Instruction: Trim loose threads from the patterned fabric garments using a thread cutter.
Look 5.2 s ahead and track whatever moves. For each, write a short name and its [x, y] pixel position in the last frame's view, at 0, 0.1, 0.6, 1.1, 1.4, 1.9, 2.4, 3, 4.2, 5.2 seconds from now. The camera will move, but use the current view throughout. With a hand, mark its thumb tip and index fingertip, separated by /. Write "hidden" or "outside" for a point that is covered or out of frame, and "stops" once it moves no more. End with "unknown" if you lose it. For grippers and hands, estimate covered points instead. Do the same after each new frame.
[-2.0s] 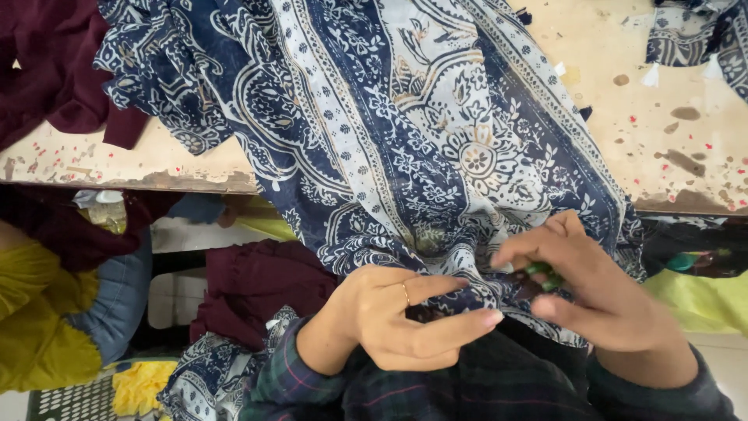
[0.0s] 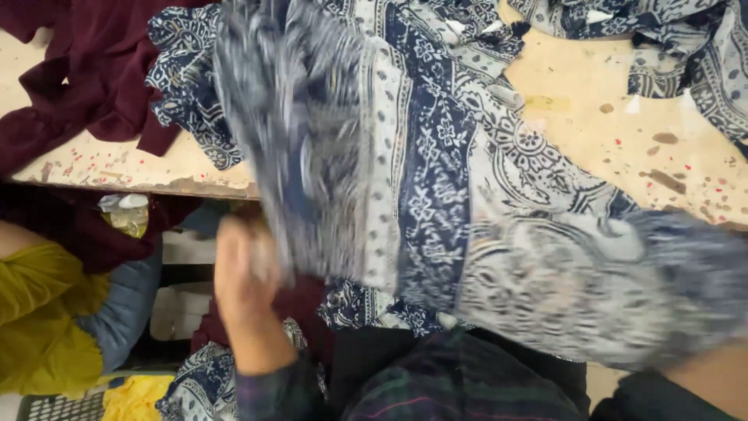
navy and white patterned garment: [450, 210] [442, 233] [464, 236] [505, 259] [438, 255] [530, 277] [444, 264] [448, 264] [449, 256] [446, 266]
green thread cutter: hidden [654, 185] [584, 192] hidden hidden hidden [501, 274] [528, 266] [502, 290] [505, 317]
left hand: [250, 247]/[256, 256] [295, 335]/[302, 335] [390, 224]/[361, 207] [434, 280]/[412, 302] [497, 401]/[460, 391] [423, 321]/[381, 343] [370, 279]/[315, 305] [448, 269]/[462, 262] [476, 273]/[480, 293] [458, 315]/[450, 343]

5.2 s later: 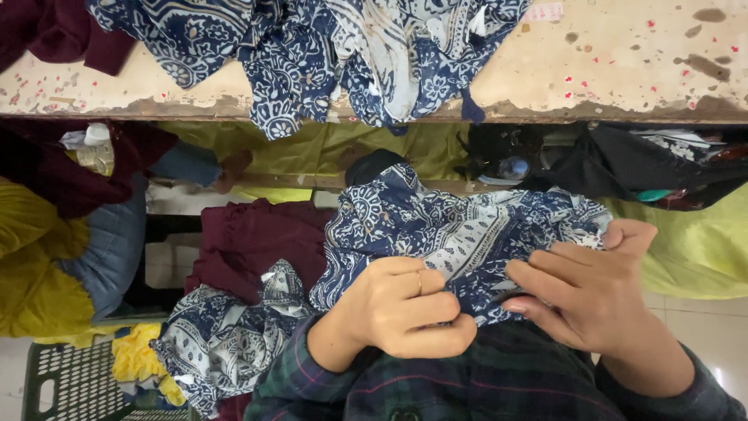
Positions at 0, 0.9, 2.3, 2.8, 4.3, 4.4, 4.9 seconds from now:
green thread cutter: [514, 292] [508, 302] [554, 265] [573, 304] [484, 294] [485, 291] [519, 317]
left hand: [463, 296]/[454, 327] [467, 302]/[457, 328] [421, 251]/[409, 269] [416, 320]/[415, 335] [425, 335]/[418, 345] [422, 336]/[419, 345] [437, 343]/[437, 331]
right hand: [509, 301]/[516, 273] [510, 308]/[514, 280] [509, 270]/[493, 244] [520, 317]/[514, 304] [491, 294]/[482, 294] [495, 293]/[482, 291] [479, 290]/[479, 315]

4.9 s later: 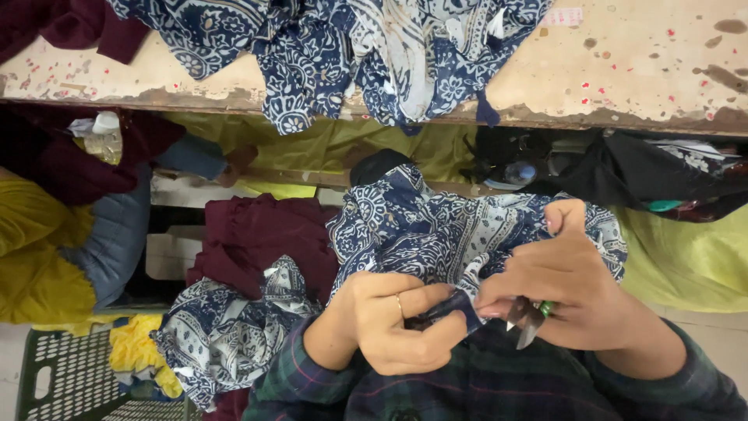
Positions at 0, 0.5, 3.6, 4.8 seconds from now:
navy and white patterned garment: [456, 240] [454, 239] [483, 299] [430, 249]
green thread cutter: [533, 316] [527, 287] hidden [674, 218]
left hand: [449, 339]/[449, 327] [447, 342]/[445, 328] [349, 319]/[348, 320] [46, 251]/[76, 246]
right hand: [492, 288]/[492, 313] [515, 286]/[497, 263] [679, 319]/[677, 291] [643, 212]/[634, 189]

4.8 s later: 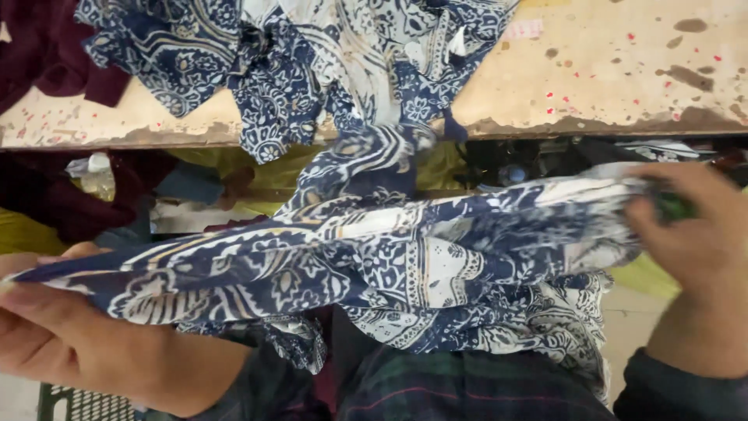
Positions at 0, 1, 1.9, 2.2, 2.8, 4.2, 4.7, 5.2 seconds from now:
navy and white patterned garment: [421, 251] [410, 256] [456, 266] [452, 267] [433, 236] stops
green thread cutter: [669, 205] [491, 221] [613, 257] [638, 242] [536, 250] [557, 277] [563, 247] [523, 250]
left hand: [52, 276]/[81, 270] [118, 236]/[134, 242] [381, 276]/[357, 293] [333, 280]/[313, 302] [481, 262]/[482, 242] [495, 279]/[493, 256] [502, 293]/[506, 265] [494, 285]/[497, 232]
right hand: [637, 201]/[626, 179] [473, 225]/[464, 220] [575, 265]/[562, 262] [594, 244]/[577, 237] [500, 257]/[490, 251] [499, 263]/[502, 255] [536, 229]/[529, 250] [522, 260]/[522, 263]

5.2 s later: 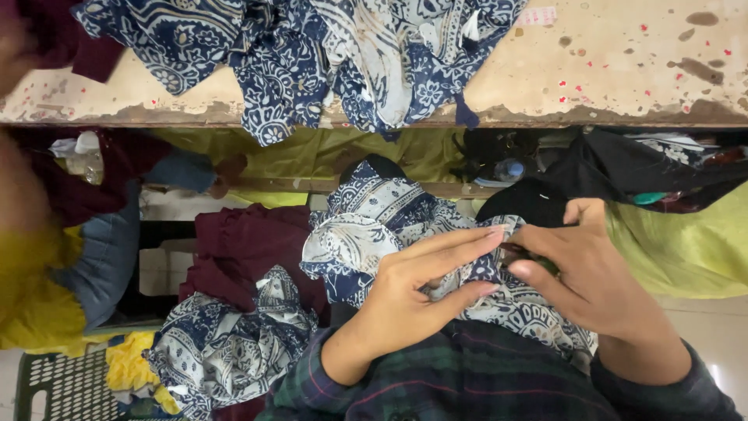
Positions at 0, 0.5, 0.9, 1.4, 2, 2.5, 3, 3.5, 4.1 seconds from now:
navy and white patterned garment: [432, 240] [432, 241] [438, 247] [444, 252] [443, 252] [438, 247] stops
green thread cutter: [520, 254] [520, 255] [547, 258] [583, 245] [581, 220] [532, 272] [551, 242] [525, 247] [509, 254]
left hand: [492, 289]/[497, 237] [493, 289]/[500, 240] [492, 290]/[488, 219] [476, 282]/[482, 237] [464, 259]/[405, 267] [480, 272]/[423, 270] [488, 286]/[504, 260] [481, 280]/[487, 230] [482, 285]/[489, 233]
right hand: [519, 264]/[517, 267] [509, 260]/[535, 276] [504, 271]/[495, 263] [538, 251]/[533, 248] [539, 213]/[534, 220] [484, 252]/[479, 251] [506, 228]/[504, 233] [520, 257]/[517, 242] [504, 261]/[507, 249]

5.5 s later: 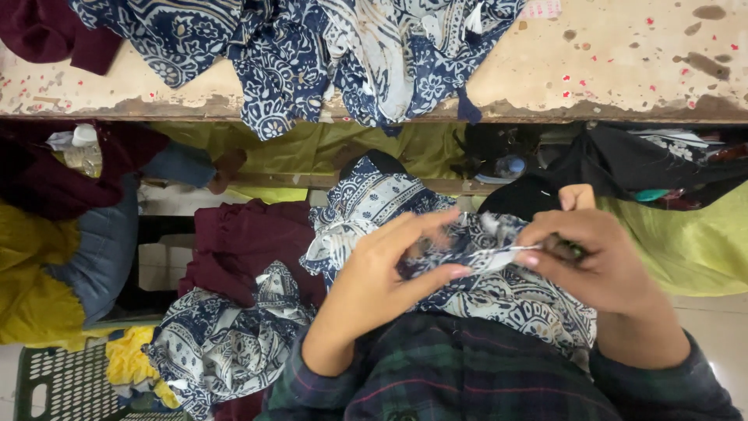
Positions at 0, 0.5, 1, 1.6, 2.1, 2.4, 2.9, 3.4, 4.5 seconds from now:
green thread cutter: [563, 247] [577, 228] [542, 255] [552, 232] [520, 242] [503, 239] [527, 245] [525, 244] [498, 242]
left hand: [463, 275]/[459, 223] [475, 266]/[429, 262] [475, 265]/[428, 260] [480, 276]/[502, 245] [478, 275]/[489, 222] [477, 276]/[489, 223] [477, 277]/[481, 214] [471, 261]/[478, 215] [469, 269]/[479, 224]
right hand: [519, 259]/[516, 260] [537, 224]/[530, 233] [485, 254]/[487, 247] [500, 231]/[500, 231] [507, 245]/[508, 244] [504, 240]/[511, 251] [490, 256]/[487, 242] [477, 252]/[474, 241] [497, 247]/[508, 250]

